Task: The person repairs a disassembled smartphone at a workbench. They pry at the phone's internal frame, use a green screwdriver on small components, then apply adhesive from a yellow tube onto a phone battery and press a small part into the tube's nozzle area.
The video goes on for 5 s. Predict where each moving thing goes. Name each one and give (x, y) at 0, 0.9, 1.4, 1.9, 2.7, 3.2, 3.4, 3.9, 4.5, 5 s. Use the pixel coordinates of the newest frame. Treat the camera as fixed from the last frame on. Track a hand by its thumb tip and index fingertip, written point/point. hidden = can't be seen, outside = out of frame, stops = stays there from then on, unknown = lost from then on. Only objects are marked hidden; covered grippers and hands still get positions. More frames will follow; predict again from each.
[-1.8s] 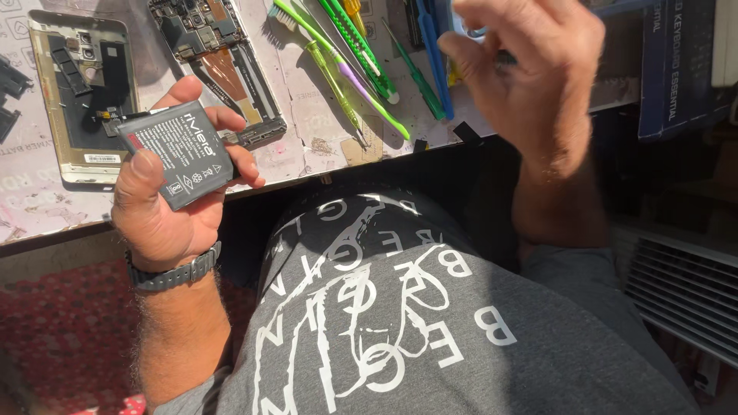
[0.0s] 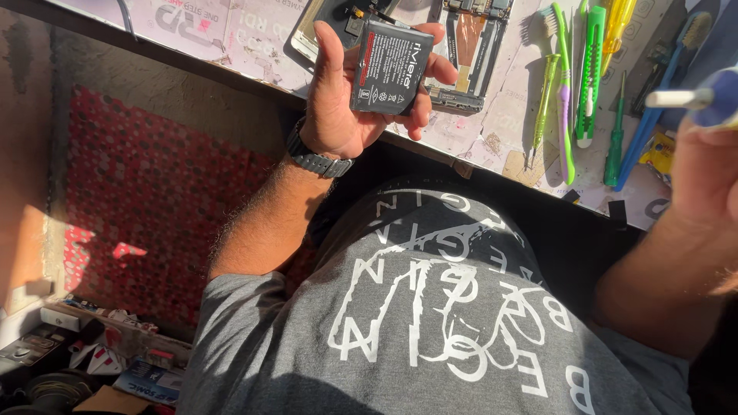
black Riviera phone battery: (390, 69) (285, 23) outside stops
yellow T7000 adhesive tube: (722, 97) (589, 61) (599, 113) outside (675, 111) (645, 116) (641, 126) (639, 134) (686, 138) (690, 130)
small white tube cap: (675, 99) (467, 70) (488, 101) (638, 132) (564, 67) (540, 85) (543, 87) (547, 96) (530, 114) (519, 126)
right hand: (727, 109)/(721, 75) (589, 67)/(568, 53) (610, 117)/(591, 104) outside (667, 112)/(671, 89) (631, 117)/(638, 94) (622, 127)/(634, 104) (621, 135)/(628, 116) (670, 138)/(659, 123) (711, 143)/(695, 117)

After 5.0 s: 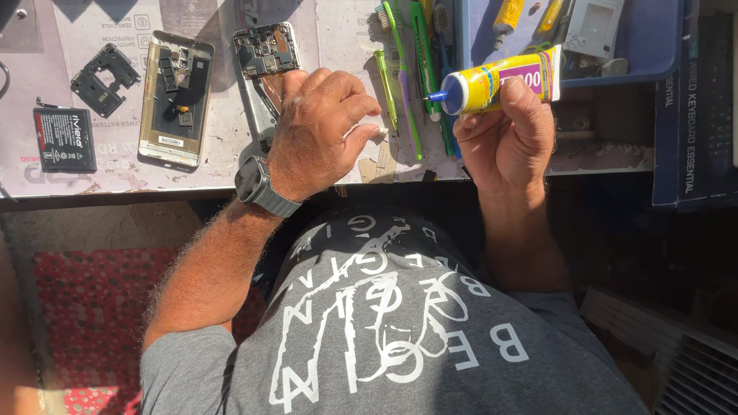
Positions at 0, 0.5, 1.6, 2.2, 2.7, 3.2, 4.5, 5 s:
yellow T7000 adhesive tube: (503, 81) (487, 79) (445, 142) (450, 121) (493, 114) (493, 103) (400, 74) (376, 83)
left hand: (379, 129)/(377, 115) (387, 113)/(379, 101) (340, 174)/(331, 172) (331, 143)/(329, 141) (325, 140)/(327, 161) (157, 236)/(171, 232) (237, 190)/(218, 198) (41, 166)/(37, 171)
right hand: (521, 84)/(501, 69) (494, 83)/(475, 75) (394, 181)/(381, 146) (399, 145)/(393, 103) (438, 137)/(438, 93) (442, 133)/(441, 88) (395, 85)/(367, 67) (361, 103)/(341, 84)

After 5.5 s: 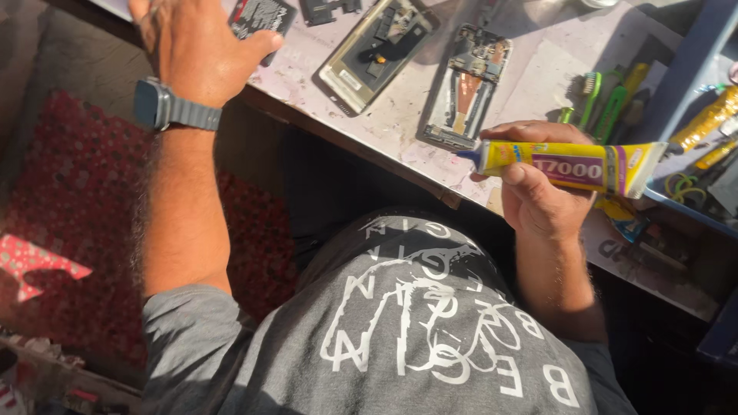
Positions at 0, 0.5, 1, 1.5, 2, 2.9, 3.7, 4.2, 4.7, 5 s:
black Riviera phone battery: (263, 21) (221, 30) (427, 111) (499, 141) (491, 138) (508, 133) (588, 251) (603, 268) (587, 261) (585, 255)
yellow T7000 adhesive tube: (567, 165) (561, 163) (629, 157) (635, 155) (600, 143) (619, 157) (633, 306) (637, 316) (637, 312) (646, 301)
left hand: (266, 42)/outside (226, 40)/(228, 36) (396, 111)/(445, 71) (463, 84)/(540, 102) (454, 90)/(523, 92) (489, 90)/(545, 89) (622, 215)/(612, 234) (642, 239)/(617, 252) (621, 226)/(610, 241) (609, 219)/(604, 234)
right hand: (514, 173)/(520, 141) (521, 167)/(510, 143) (602, 157)/(585, 125) (592, 163)/(617, 139) (583, 154)/(597, 125) (588, 161)/(594, 146) (612, 293)/(625, 286) (611, 297)/(629, 295) (611, 293)/(628, 288) (615, 284)/(633, 279)

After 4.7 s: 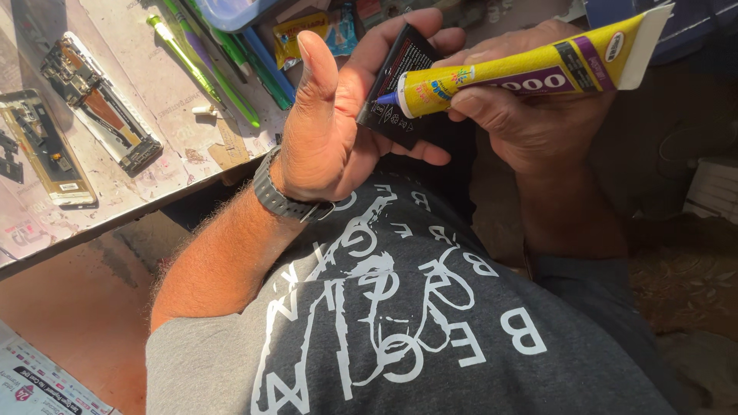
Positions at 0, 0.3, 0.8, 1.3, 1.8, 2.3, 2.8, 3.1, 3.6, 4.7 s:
black Riviera phone battery: (398, 84) (367, 92) (329, 92) (318, 92) (316, 95) (318, 95) (316, 93) (307, 94) (299, 99) (262, 86)
yellow T7000 adhesive tube: (528, 71) (499, 57) (460, 35) (453, 25) (452, 19) outside outside (437, 15) (415, 26) (446, 27)
left hand: (292, 46)/(426, 16) (249, 69)/(392, 26) (201, 72)/(354, 24) (186, 79)/(345, 26) (185, 80)/(342, 26) (178, 81)/(339, 22) (177, 83)/(337, 16) (168, 81)/(332, 20) (166, 89)/(326, 22) (118, 90)/(267, 25)
right hand: (466, 87)/(489, 53) (438, 82)/(458, 48) (405, 59)/(423, 20) (397, 52)/(416, 6) (397, 54)/(414, 14) (401, 30)/outside (408, 18)/outside (376, 55)/(397, 18) (357, 66)/(374, 20) (407, 68)/(407, 27)

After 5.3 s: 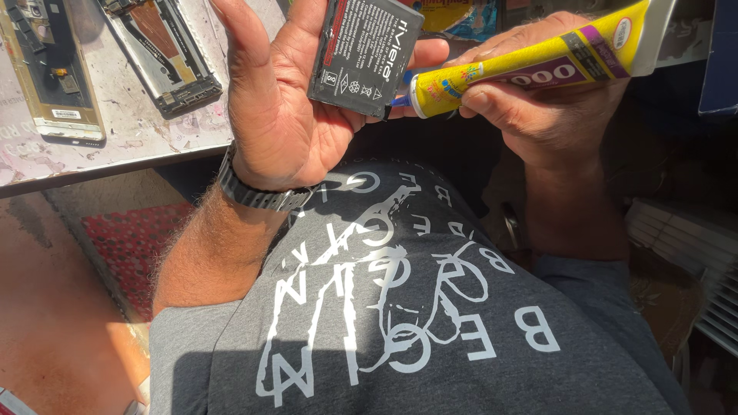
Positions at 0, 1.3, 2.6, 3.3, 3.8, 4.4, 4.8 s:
black Riviera phone battery: (364, 52) (368, 54) (365, 63) (361, 66) (362, 65) (339, 70) (278, 74)
yellow T7000 adhesive tube: (536, 62) (560, 29) (577, 6) (576, 18) (565, 32) (574, 0) outside
left hand: (208, 35)/(363, 2) (195, 34)/(363, 5) (199, 25)/outside (199, 29)/outside (198, 27)/outside (182, 36)/outside (124, 40)/outside
right hand: (476, 85)/(497, 54) (481, 61)/(515, 27) (502, 21)/outside (494, 47)/(532, 12) (488, 60)/(519, 22) (500, 22)/outside outside

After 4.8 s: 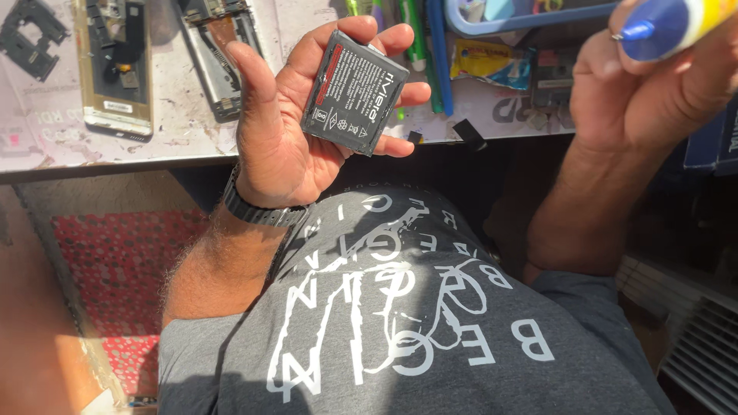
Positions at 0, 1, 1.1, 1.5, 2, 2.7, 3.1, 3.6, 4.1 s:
black Riviera phone battery: (355, 92) (31, 123) (43, 124) stops
yellow T7000 adhesive tube: (690, 16) (479, 35) (496, 42) (521, 40) (481, 18) outside outside stops
opened smartphone with exposed circuit board: (217, 48) (217, 48) (217, 48) (217, 48) (217, 48) (238, 36) (222, 7) (170, 13) (149, 151)
left hand: (222, 52)/(362, 33) outside/(26, 124) (7, 126)/(32, 143) (208, 112)/(171, 87) (254, 53)/(216, 30) (240, 23)/outside outside outside (234, 185)/(224, 66)
right hand: (711, 52)/(676, 23) (577, 14)/outside (594, 11)/outside (600, 39)/(561, 17) (536, 39)/(513, 5) outside (298, 67)/(326, 44) (298, 50)/outside (318, 132)/(293, 124)

